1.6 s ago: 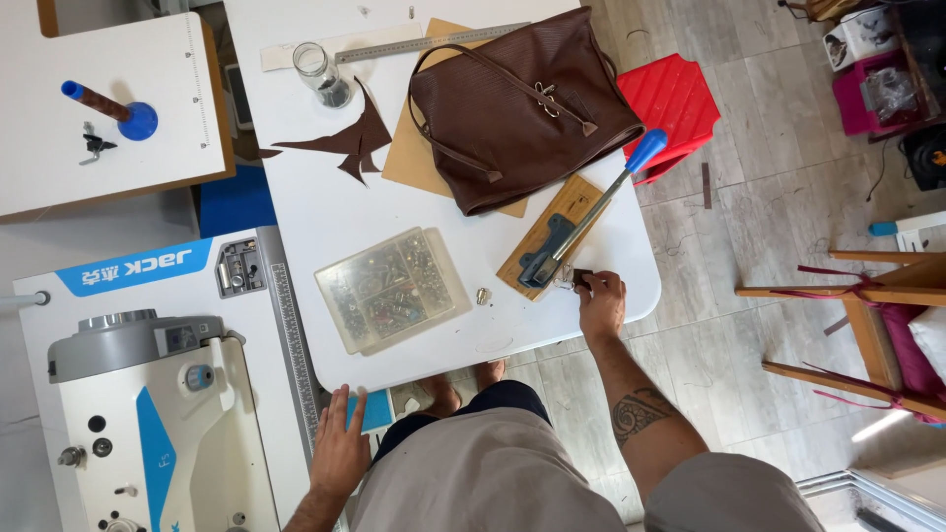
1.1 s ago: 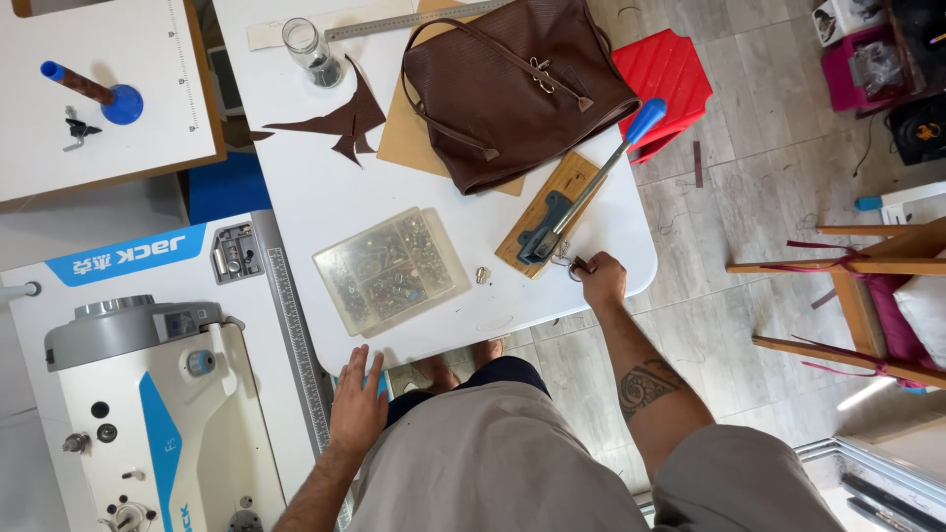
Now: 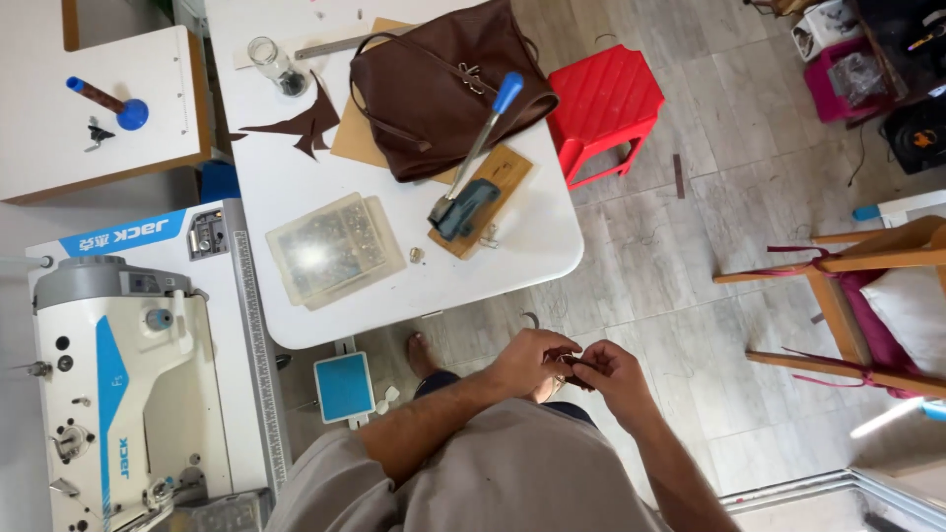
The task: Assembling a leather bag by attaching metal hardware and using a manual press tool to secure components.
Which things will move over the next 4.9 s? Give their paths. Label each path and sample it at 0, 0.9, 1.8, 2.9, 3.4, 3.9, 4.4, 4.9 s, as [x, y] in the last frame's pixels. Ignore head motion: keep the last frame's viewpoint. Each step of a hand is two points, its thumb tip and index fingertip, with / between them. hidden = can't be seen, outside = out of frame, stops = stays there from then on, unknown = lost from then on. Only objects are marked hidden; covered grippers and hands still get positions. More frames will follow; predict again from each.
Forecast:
brown leather bag: [448, 92] [447, 93] outside [740, 180] [696, 251] [677, 310] [681, 272] [702, 194]
leather tab with metal ring: [571, 364] [755, 211] [771, 28] [721, 71] [731, 56] [619, 82] [458, 185] [500, 178]
blue-handled manual press on wooden base: [473, 204] [473, 204] [473, 204] [473, 204] [473, 204] [473, 204] [479, 209] [477, 167]
left hand: [572, 371]/[581, 351] [569, 82]/[546, 107] outside [777, 165]/[784, 191] [689, 252]/[715, 283] [660, 318]/[695, 348] [683, 292]/[731, 302] [709, 233]/[758, 235]
right hand: [570, 369]/[582, 364] [753, 202]/[752, 213] [765, 25]/[766, 32] [710, 72]/[713, 75] [719, 54]/[727, 57] [616, 83]/[611, 85] [453, 186]/[456, 188] [468, 178]/[472, 172]

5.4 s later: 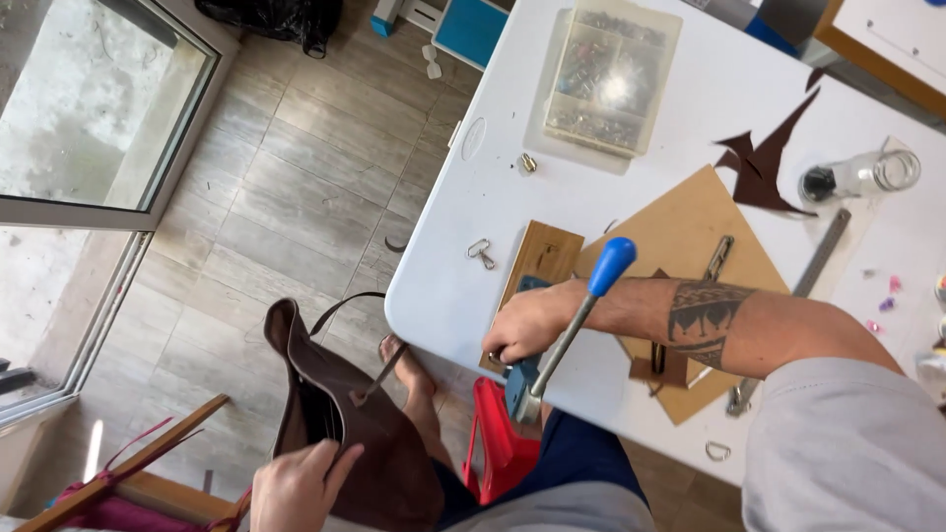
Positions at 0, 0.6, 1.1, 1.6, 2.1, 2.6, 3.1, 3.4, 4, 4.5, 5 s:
brown leather bag: [362, 436] [387, 370] [381, 339] [406, 417] [468, 511] [520, 491] [518, 497] [514, 482] [511, 483] [508, 469] [506, 457]
leather tab with metal ring: [495, 356] [600, 331] [575, 365] [553, 394] [511, 513] outside [485, 513] [483, 518] [485, 519] [491, 504] [492, 499]
left hand: [356, 450]/[320, 479] [406, 393]/[375, 406] [404, 374]/[376, 377] [401, 416]/[371, 431] outside outside outside [485, 522]/[471, 525] [483, 525]/[471, 529] [489, 514]/[480, 512] [475, 518]/[487, 502]
right hand: [505, 360]/[510, 353] [601, 340]/[596, 327] [587, 436]/[585, 410] [556, 405]/[551, 400] [515, 513]/[513, 511] [496, 521]/[498, 512] [492, 496]/[500, 482] outside/[498, 504] [488, 515]/[490, 510] [486, 498]/[502, 502] [486, 492]/[502, 499]

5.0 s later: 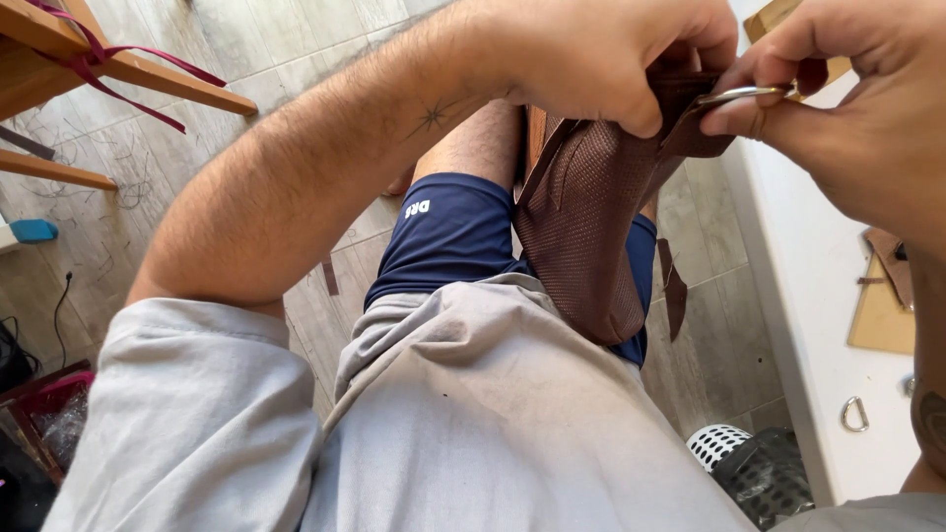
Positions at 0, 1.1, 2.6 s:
brown leather bag: [588, 214] [482, 238] [482, 238]
leather tab with metal ring: [709, 118] [862, 334] [782, 242]
left hand: [647, 129]/[716, 100] [324, 339]/[389, 288] [805, 255]/[813, 224]
right hand: [700, 105]/[775, 101] [883, 321]/[872, 312] [801, 255]/[800, 260]

